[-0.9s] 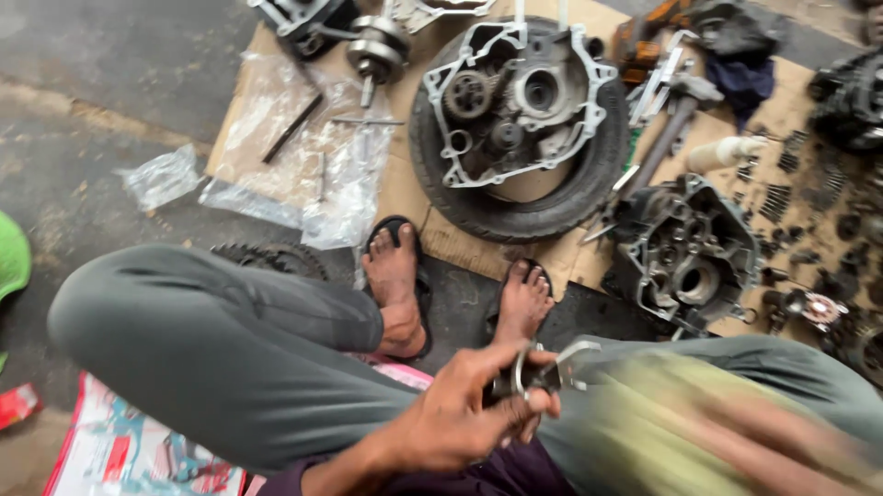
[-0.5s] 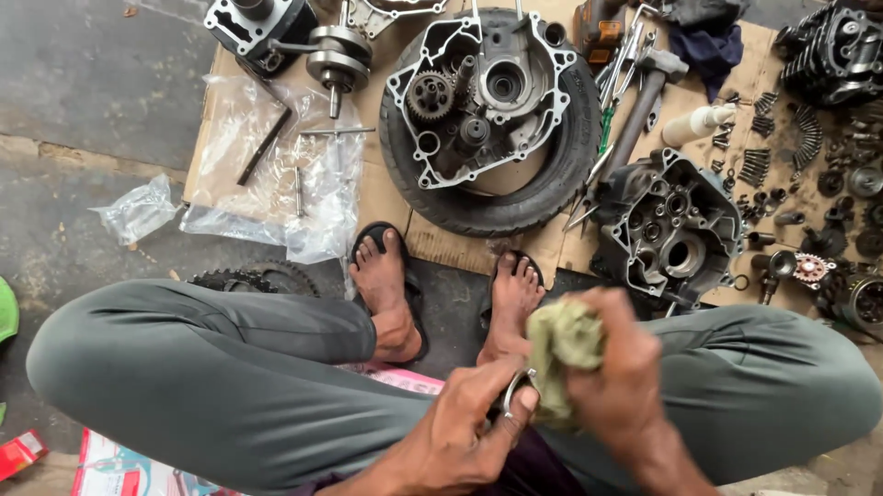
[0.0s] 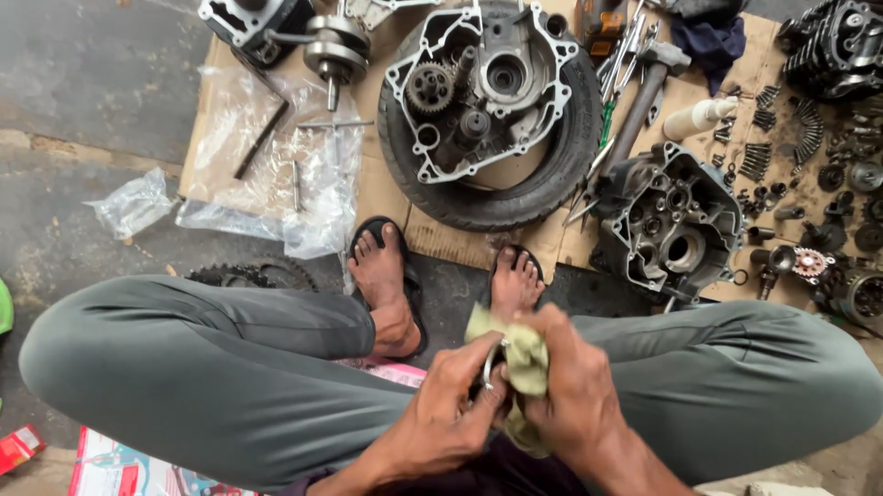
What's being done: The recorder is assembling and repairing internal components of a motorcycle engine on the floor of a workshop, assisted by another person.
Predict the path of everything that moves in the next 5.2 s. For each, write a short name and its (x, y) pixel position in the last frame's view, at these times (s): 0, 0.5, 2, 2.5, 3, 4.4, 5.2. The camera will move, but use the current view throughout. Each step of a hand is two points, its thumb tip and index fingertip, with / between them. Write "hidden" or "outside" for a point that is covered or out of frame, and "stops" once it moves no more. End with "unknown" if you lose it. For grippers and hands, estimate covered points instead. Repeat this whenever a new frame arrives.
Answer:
yellow-green cloth rag: (521, 361) (520, 359) (533, 215) (560, 225) (557, 299) hidden hidden
metal gear shift fork: (491, 366) hidden (483, 142) (502, 160) (468, 201) (412, 123) (462, 177)
metal gear shift fork: hidden hidden hidden hidden hidden (431, 114) (483, 169)
left hand: (507, 376)/(506, 340) (492, 380)/(514, 319) (498, 169)/(500, 168) (522, 204)/(521, 185) (439, 154)/(471, 214) (442, 138)/(457, 162) (476, 195)/(488, 192)
right hand: (524, 356)/(530, 314) (536, 355)/(527, 323) (543, 210)/(524, 156) (554, 243)/(563, 162) (578, 272)/(580, 222) unknown

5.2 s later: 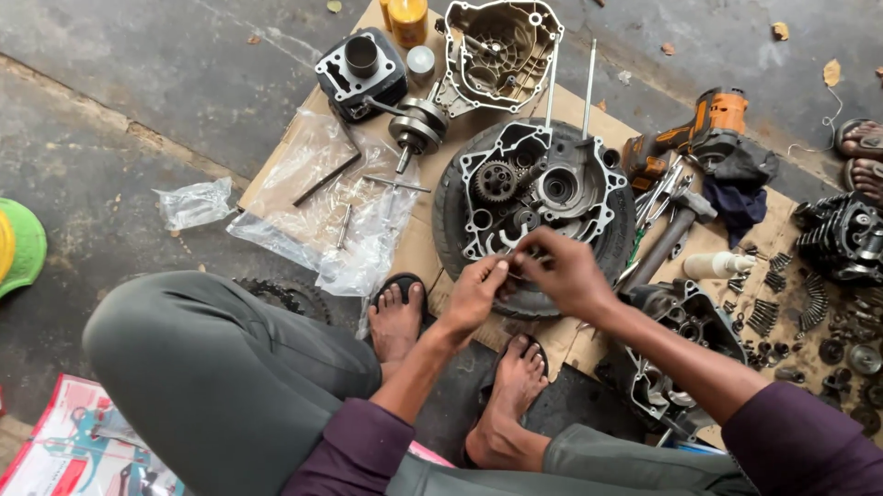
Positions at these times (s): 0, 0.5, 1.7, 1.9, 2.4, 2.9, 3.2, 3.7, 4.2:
metal gear shift fork: (497, 249) (485, 256) (508, 269) (510, 270) (508, 271) (508, 275) stops
metal gear shift fork: (517, 247) (545, 251) (538, 267) (538, 268) (536, 269) (534, 275) (536, 276) (529, 276) (529, 281)
left hand: (507, 267)/(517, 267) (489, 272)/(475, 223) (517, 289)/(522, 272) (518, 292)/(524, 275) (503, 275)/(522, 273) (516, 287)/(523, 276) (523, 294)/(524, 284) stops
right hand: (520, 268)/(517, 255) (552, 267)/(554, 246) (543, 292)/(541, 262) (541, 294)/(539, 266) (541, 297)/(538, 265) (540, 298)/(537, 269) (539, 301)/(534, 274) stops

